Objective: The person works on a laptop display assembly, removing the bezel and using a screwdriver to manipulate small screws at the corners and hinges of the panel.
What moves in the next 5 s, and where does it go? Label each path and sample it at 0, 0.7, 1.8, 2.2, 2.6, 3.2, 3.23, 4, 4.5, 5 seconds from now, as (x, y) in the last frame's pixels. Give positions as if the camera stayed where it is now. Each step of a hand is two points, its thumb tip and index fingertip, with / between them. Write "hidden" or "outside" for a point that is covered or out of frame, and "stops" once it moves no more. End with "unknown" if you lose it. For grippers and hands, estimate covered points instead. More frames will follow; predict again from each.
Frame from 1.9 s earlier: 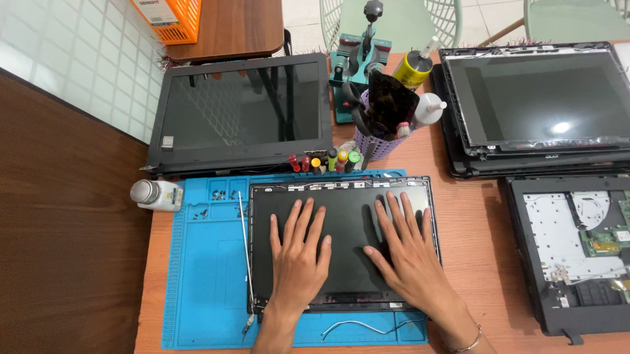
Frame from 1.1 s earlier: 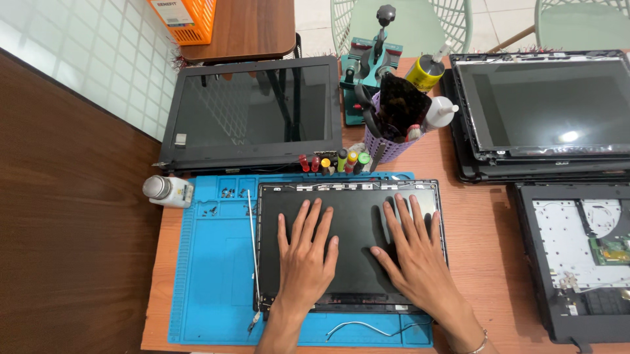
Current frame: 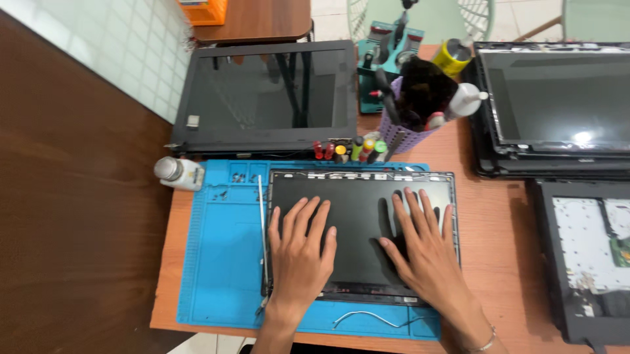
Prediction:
left hand: (331, 230)/(325, 205) (259, 246)/(257, 245) (262, 240)/(260, 245) (256, 266)/(251, 269) (270, 292)/(260, 284) (261, 286)/(256, 284) (263, 286)/(257, 283) (268, 285)/(264, 282) (259, 257)/(259, 247) (258, 256)/(262, 248)
right hand: (384, 242)/(397, 197) (338, 247)/(337, 205) (311, 260)/(301, 228) (304, 270)/(291, 241) (306, 267)/(293, 239) (307, 266)/(297, 238) (307, 266)/(297, 238) (298, 278)/(289, 255) (306, 291)/(282, 279) (313, 295)/(282, 285)

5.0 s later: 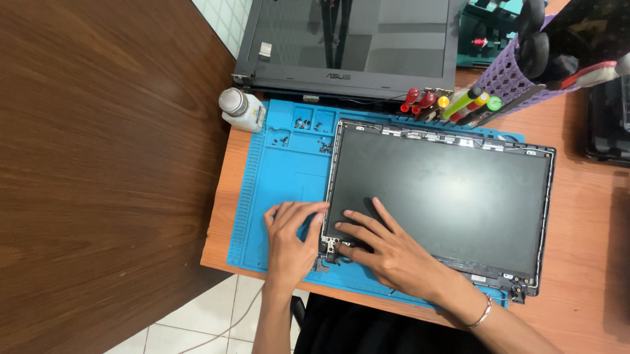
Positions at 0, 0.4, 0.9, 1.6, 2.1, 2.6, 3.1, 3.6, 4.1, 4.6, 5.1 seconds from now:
left hand: (322, 214)/(326, 207) (322, 243)/(323, 236) (328, 272)/(324, 253) (319, 278)/(326, 269) (321, 277)/(324, 270) (326, 280)/(329, 273) (325, 278)/(325, 271) (323, 274)/(323, 265) (321, 262)/(322, 243) (331, 268)/(324, 244) (321, 233)/(321, 227)
right hand: (372, 264)/(341, 248) (375, 260)/(341, 249) (359, 259)/(341, 242) (359, 258)/(342, 243) (353, 258)/(341, 239) (352, 260)/(347, 247) (358, 259)/(343, 247) (362, 260)/(342, 247) (359, 262)/(341, 250) (359, 262)/(340, 250) (362, 266)/(341, 249)

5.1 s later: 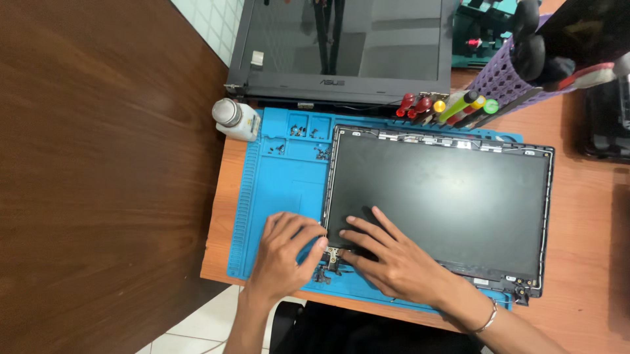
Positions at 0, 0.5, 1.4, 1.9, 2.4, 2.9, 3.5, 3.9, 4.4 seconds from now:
left hand: (322, 240)/(321, 234) (322, 241)/(323, 227) (323, 246)/(323, 230) (323, 247)/(323, 228) (324, 244)/(323, 224) (322, 246)/(320, 230) (325, 241)/(322, 226) (325, 219)/(324, 210) (331, 206)/(325, 188)
right hand: (364, 272)/(343, 255) (367, 270)/(341, 247) (371, 273)/(341, 251) (372, 273)/(342, 252) (369, 273)/(343, 250) (376, 274)/(340, 252) (357, 283)/(345, 252) (360, 267)/(351, 239) (529, 218)/(547, 197)

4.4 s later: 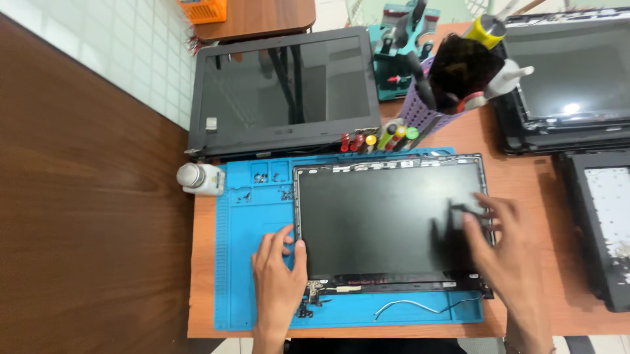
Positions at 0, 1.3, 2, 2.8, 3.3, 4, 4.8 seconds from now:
laptop display panel without bezel: (392, 225) (403, 237) stops
long metal hinge bracket: (298, 231) (307, 244) stops
lime green screwdriver: (386, 137) (386, 137) (386, 137) (380, 136) (376, 136) (289, 192) (266, 238)
left hand: (300, 244)/(292, 228) (307, 241)/(303, 241) (380, 169)/(377, 141) (394, 139)/(391, 125) (379, 132)/(372, 124) (268, 190)/(259, 181) (244, 243)/(243, 240)
right hand: (467, 219)/(478, 196) (495, 232)/(502, 218) (418, 187)/(414, 167) (386, 181)/(386, 161) (384, 183)/(385, 163) (337, 206)/(338, 200) (309, 224)/(312, 222)

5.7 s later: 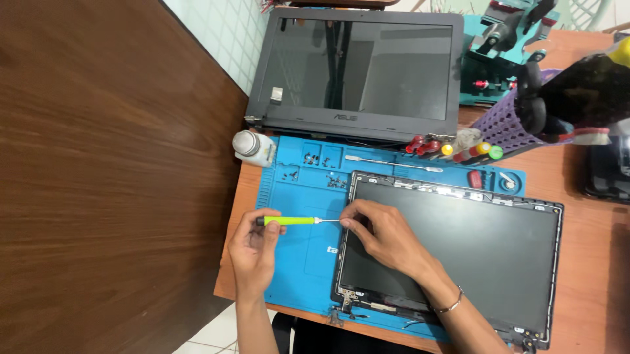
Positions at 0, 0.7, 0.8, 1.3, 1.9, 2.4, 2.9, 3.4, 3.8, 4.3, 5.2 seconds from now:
lime green screwdriver: (294, 220) (287, 218) (286, 216) (273, 177) (279, 173) (275, 175) (271, 180) (267, 215) (265, 222) (265, 227) (299, 228)
left hand: (277, 222)/(278, 215) (268, 219)/(271, 212) (265, 218)/(269, 211) (264, 187)/(260, 178) (273, 180)/(268, 171) (266, 184)/(260, 176) (260, 189)/(258, 180) (255, 222)/(252, 216) (254, 230)/(250, 222) (251, 233)/(249, 225) (286, 231)/(282, 224)
right hand: (343, 222)/(346, 219) (337, 220)/(337, 216) (337, 217)/(338, 213) (328, 178)/(327, 163) (324, 174)/(322, 157) (326, 176)/(324, 159) (308, 170)/(309, 161) (304, 204)/(308, 199) (309, 213)/(309, 205) (308, 217)/(312, 210) (342, 225)/(348, 219)

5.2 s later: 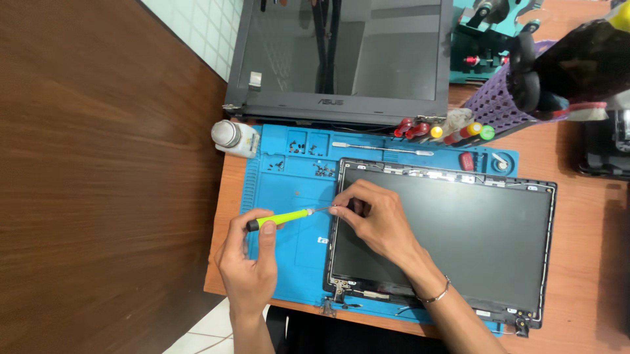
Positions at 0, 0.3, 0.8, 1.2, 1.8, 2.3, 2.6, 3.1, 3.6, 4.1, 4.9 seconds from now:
lime green screwdriver: (285, 217) (296, 218) (314, 209) (335, 175) (352, 161) (362, 162) (358, 163) (359, 162) (358, 162) (364, 173) (366, 173)
left hand: (271, 221)/(268, 215) (280, 220)/(277, 214) (305, 212)/(293, 201) (333, 181)/(324, 168) (351, 164)/(344, 154) (361, 168)/(353, 157) (358, 168)/(350, 157) (359, 167)/(351, 156) (359, 167)/(351, 156) (364, 178)/(354, 167) (363, 178)/(354, 167)
right hand: (331, 212)/(336, 206) (337, 215)/(342, 210) (352, 211)/(357, 204) (365, 202)/(373, 174) (377, 194)/(382, 175) (378, 194)/(383, 174) (378, 192)/(383, 174) (378, 192)/(383, 174) (377, 191)/(382, 175) (380, 186)/(383, 169) (382, 184)/(386, 177)

